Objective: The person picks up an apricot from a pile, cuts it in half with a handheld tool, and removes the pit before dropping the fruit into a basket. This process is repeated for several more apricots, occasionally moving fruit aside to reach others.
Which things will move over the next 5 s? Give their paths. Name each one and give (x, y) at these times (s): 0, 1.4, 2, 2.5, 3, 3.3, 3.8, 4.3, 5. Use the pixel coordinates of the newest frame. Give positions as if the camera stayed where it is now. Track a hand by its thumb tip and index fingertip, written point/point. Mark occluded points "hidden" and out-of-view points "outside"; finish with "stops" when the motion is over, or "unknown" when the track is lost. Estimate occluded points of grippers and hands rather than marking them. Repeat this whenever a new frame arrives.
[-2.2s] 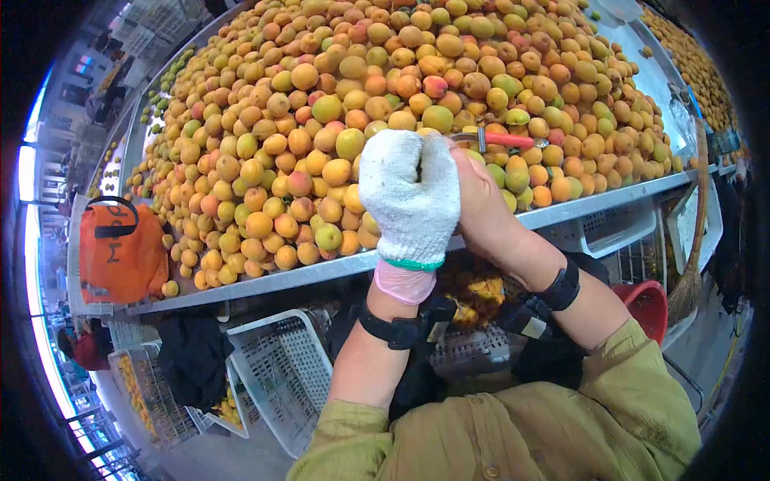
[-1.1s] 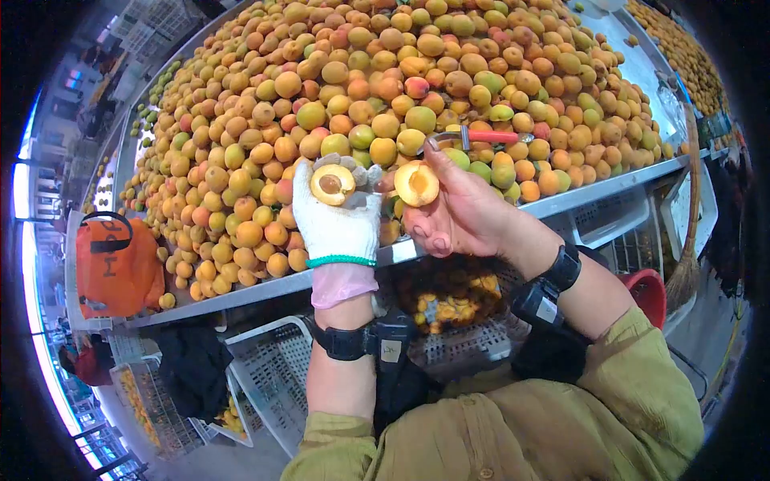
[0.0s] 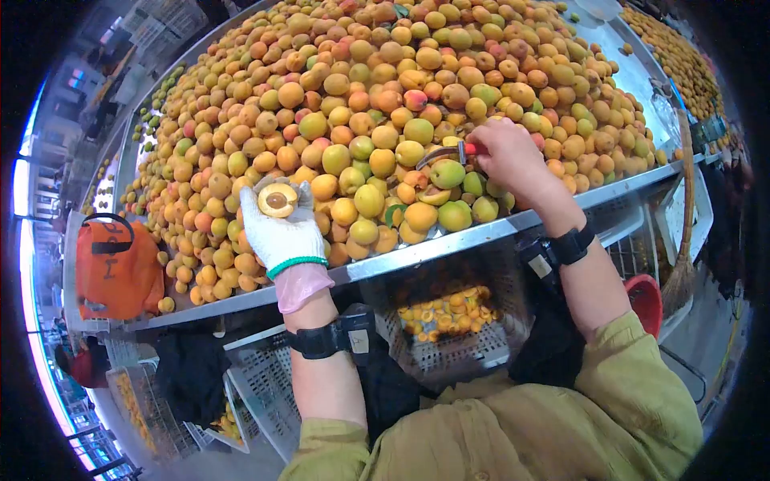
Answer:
red-handled curved knife: (457, 152) (440, 117) (403, 165) (405, 160) (402, 184) (400, 186) (392, 193) (394, 192) (393, 186)
yellow apricot: (277, 200) (385, 178) hidden hidden hidden hidden hidden hidden hidden
orange apricot: hidden (322, 167) (333, 173) (371, 165) (324, 165) (324, 168) (342, 166) (356, 163) (350, 171)
left hand: (242, 190)/(263, 180) (320, 167)/(313, 152) (290, 164)/(336, 135) (373, 177)/(364, 144) (333, 174)/(315, 144) (331, 176)/(312, 147) (320, 176)/(357, 153) (332, 173)/(369, 150) (355, 173)/(355, 151)
right hand: (482, 155)/(479, 145) (437, 131)/(432, 144) (390, 199)/(390, 171) (391, 180)/(387, 161) (400, 198)/(425, 192) (396, 202)/(419, 194) (381, 209)/(403, 201) (377, 203)/(386, 178) (383, 204)/(398, 203)

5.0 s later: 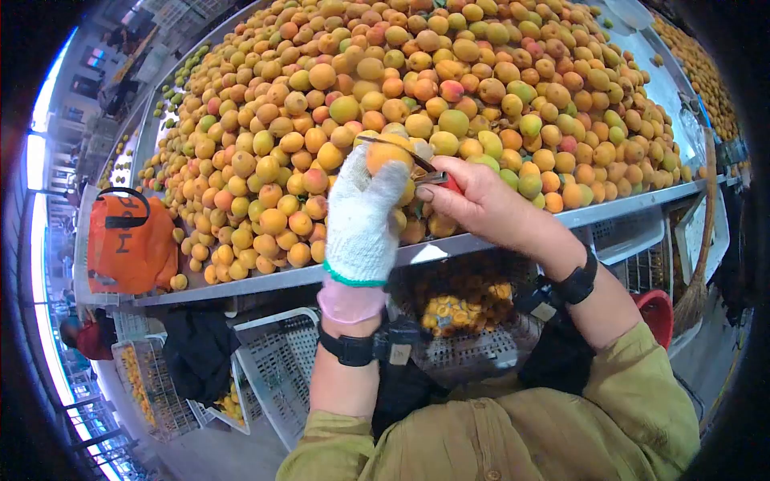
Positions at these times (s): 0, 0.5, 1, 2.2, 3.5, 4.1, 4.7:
red-handled curved knife: (431, 176) (435, 182) (436, 189) (483, 123) stops
orange apricot: (389, 156) (393, 169) (385, 177) (439, 164) (364, 171) (397, 169) (424, 219)
apricot half: hidden hidden hidden hidden (438, 176) (466, 190) hidden
left hand: (395, 159)/(395, 136) (408, 179)/(393, 148) (398, 185)/(376, 154) (423, 153)/(414, 138) (337, 154)/(363, 142) (345, 141)/(365, 135) (241, 197)/(258, 183)
right hand: (420, 194)/(434, 194) (427, 198)/(447, 195) (426, 207)/(448, 198) (452, 154)/(466, 145) (443, 160)/(423, 157) (505, 113)/(510, 98) (413, 185)/(405, 165)

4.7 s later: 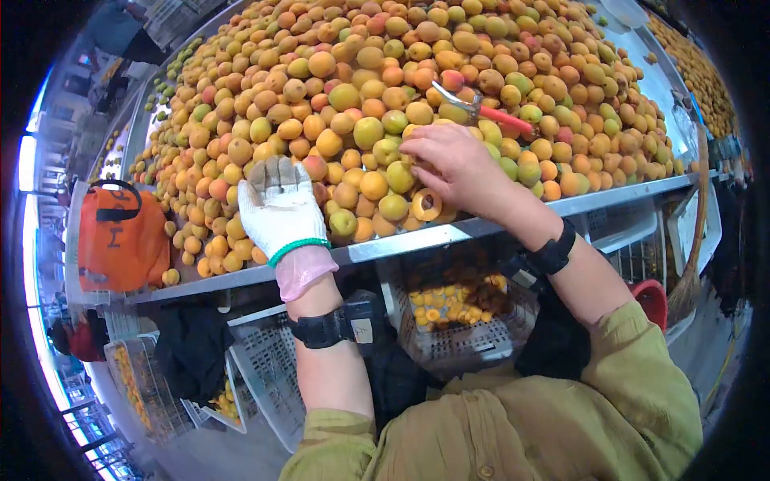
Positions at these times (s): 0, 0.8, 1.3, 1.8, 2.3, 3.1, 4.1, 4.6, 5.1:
red-handled curved knife: (481, 109) (481, 109) (472, 104) (504, 94) (504, 141) (469, 143) (471, 147) (468, 145) (456, 154)
yellow-orange apricot: hidden (379, 138) (400, 130) (403, 130) (406, 129) (387, 132) (389, 141) (409, 131) (410, 126)
left hand: (240, 182)/(257, 167) (349, 137)/(375, 133) (401, 135)/(398, 103) (428, 141)/(398, 110) (422, 138)/(401, 109) (411, 147)/(387, 113) (407, 157)/(392, 117) (424, 135)/(413, 106) (401, 131)/(413, 110)
right hand: (417, 169)/(410, 149) (379, 151)/(374, 113) (493, 113)/(499, 108) (496, 99)/(508, 93) (501, 103)/(484, 117) (464, 156)/(474, 157) (466, 159)/(481, 155) (457, 159)/(466, 156) (442, 163)/(445, 161)

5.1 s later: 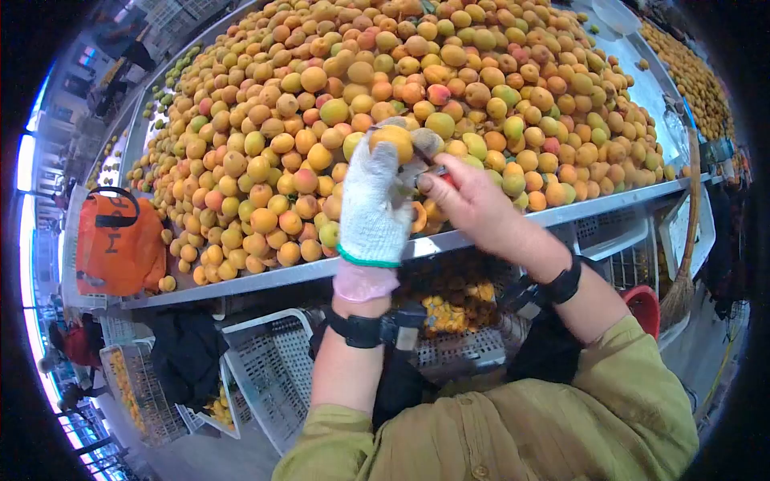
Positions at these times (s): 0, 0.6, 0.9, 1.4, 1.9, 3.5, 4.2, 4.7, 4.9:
red-handled curved knife: (436, 170) (432, 169) (444, 166) (436, 166) (414, 192) (450, 196) (469, 119) (643, 147) hidden
yellow-orange apricot: (391, 144) (390, 144) (404, 147) (417, 145) (350, 148) (367, 178) (360, 185) (482, 316) hidden
apricot half with pit: hidden hidden hidden hidden hidden (436, 172) (453, 188) hidden hidden
left hand: (382, 150)/(395, 128) (373, 147)/(395, 132) (399, 150)/(403, 134) (403, 146)/(416, 133) (323, 150)/(361, 132) (382, 151)/(371, 146) (334, 160)/(362, 161) (491, 297)/(486, 292) (457, 394)/(458, 379)
right hand: (421, 180)/(425, 176) (427, 184)/(437, 182) (435, 183)/(439, 182) (428, 178)/(442, 170) (413, 205)/(428, 194) (434, 137)/(441, 186) (447, 134)/(454, 127) (622, 137)/(616, 143) unknown

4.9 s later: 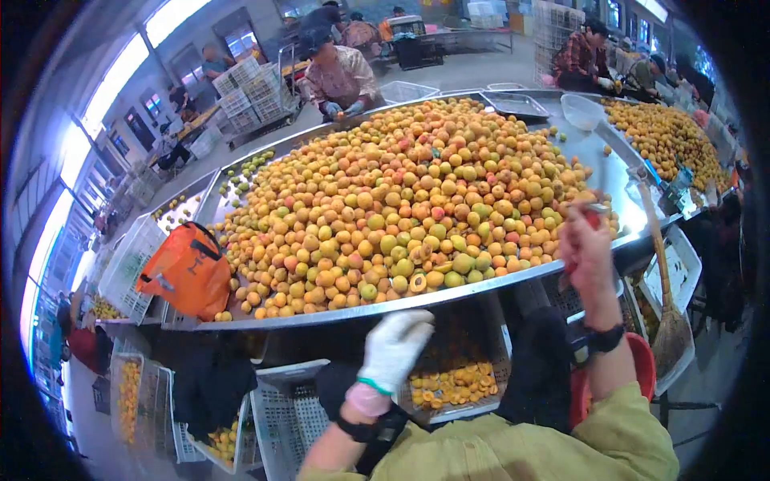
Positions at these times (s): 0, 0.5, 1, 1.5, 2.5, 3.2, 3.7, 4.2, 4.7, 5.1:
red-handled curved knife: (590, 216) hidden hidden hidden (513, 300) (372, 223) (346, 231) (339, 233) (402, 214) (463, 181)
large orange apricot: hidden hidden hidden hidden hidden hidden hidden (379, 223) (396, 228) (412, 232)

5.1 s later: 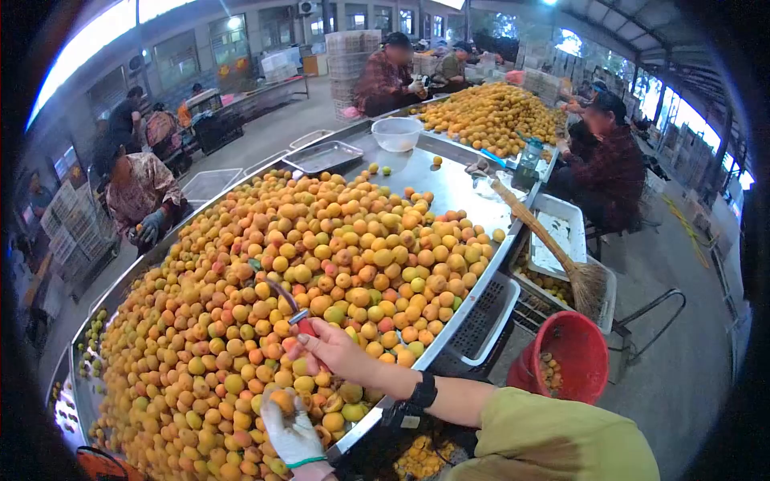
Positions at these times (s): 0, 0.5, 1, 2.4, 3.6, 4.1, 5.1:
red-handled curved knife: (303, 322) (282, 383) (280, 426) (286, 414) (290, 414) (295, 414) (288, 393)
large orange apricot: (280, 403) (277, 403) (238, 436) (259, 408) (266, 409) (264, 420) (249, 410)
left hand: (271, 404)/(272, 391) (260, 407)/(266, 390) (212, 438)/(227, 421) (250, 419)/(260, 400) (258, 422)/(264, 407) (267, 428)/(253, 414) (247, 420)/(238, 400)
right hand: (302, 336)/(292, 331) (276, 404)/(276, 396) (278, 436)/(279, 427) (277, 423)/(278, 416) (280, 426)/(281, 418) (292, 428)/(299, 416) (287, 404)/(298, 397)

